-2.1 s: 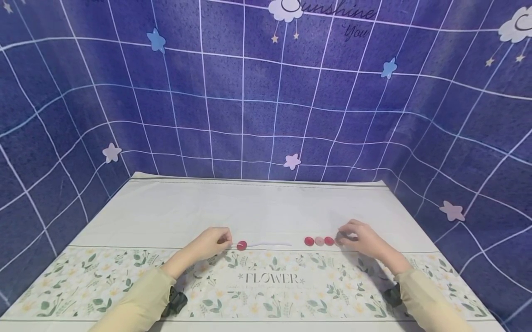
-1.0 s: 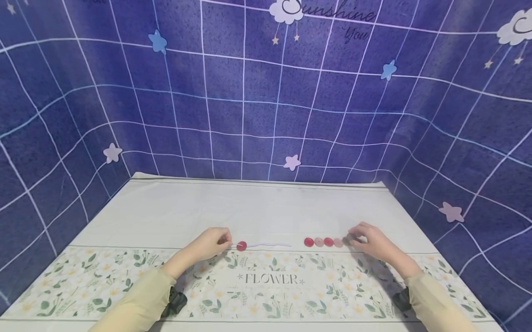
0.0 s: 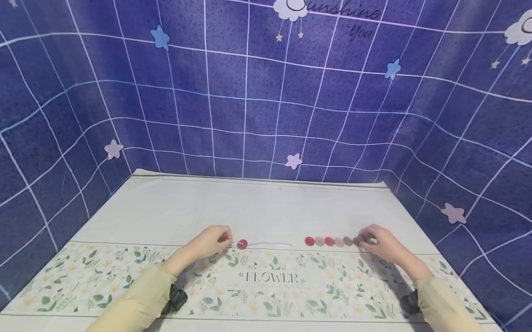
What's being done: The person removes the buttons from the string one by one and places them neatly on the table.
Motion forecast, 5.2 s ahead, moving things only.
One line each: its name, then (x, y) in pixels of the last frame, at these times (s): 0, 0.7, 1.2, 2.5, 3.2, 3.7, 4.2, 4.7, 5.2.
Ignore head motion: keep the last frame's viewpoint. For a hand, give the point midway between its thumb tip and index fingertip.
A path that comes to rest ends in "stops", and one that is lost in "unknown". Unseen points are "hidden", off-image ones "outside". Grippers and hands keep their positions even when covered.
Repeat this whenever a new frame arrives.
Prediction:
right hand: (354, 240) (360, 241) (360, 241) (356, 239) (346, 237) (338, 238) (331, 237) (325, 236) (318, 235)

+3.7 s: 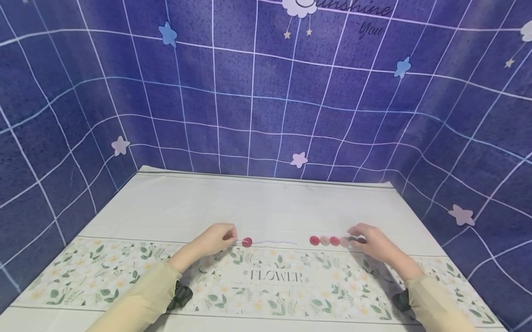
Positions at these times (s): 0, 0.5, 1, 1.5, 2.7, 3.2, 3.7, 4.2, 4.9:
thin white string: (269, 242) (269, 241) (269, 241) (270, 242) (268, 241) (268, 241) (268, 241) (266, 242) (256, 242)
right hand: (344, 238) (337, 237) (331, 236) (323, 234) (303, 231) (292, 230) (283, 230) (273, 229) (258, 231)

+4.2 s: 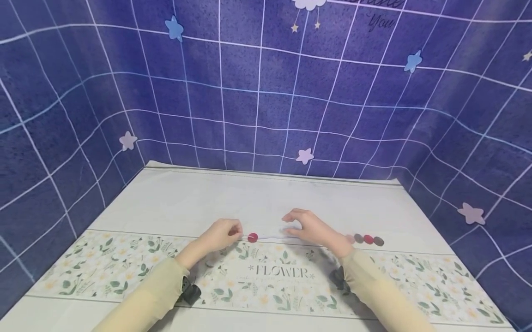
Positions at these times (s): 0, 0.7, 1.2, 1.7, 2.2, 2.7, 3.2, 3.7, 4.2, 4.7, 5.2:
thin white string: (271, 238) (262, 238) (260, 238) (244, 237) stops
right hand: (278, 226) (264, 227) (257, 229) (249, 231) (243, 234) (241, 240) (240, 242) (242, 240) (242, 240) (245, 240) (249, 238)

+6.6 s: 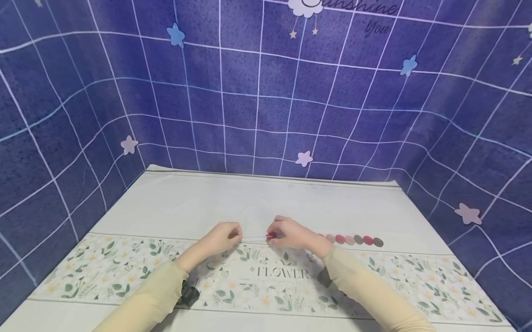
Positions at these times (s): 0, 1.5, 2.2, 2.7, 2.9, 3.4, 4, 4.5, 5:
red button: (271, 236) (282, 234) (289, 233) (291, 234) (293, 234) (295, 234) (296, 234) stops
thin white string: (254, 239) (260, 239) (263, 238) stops
right hand: (263, 238) (274, 237) (281, 235) (283, 236) (284, 236) (286, 236) (287, 236) (289, 236) (292, 237)

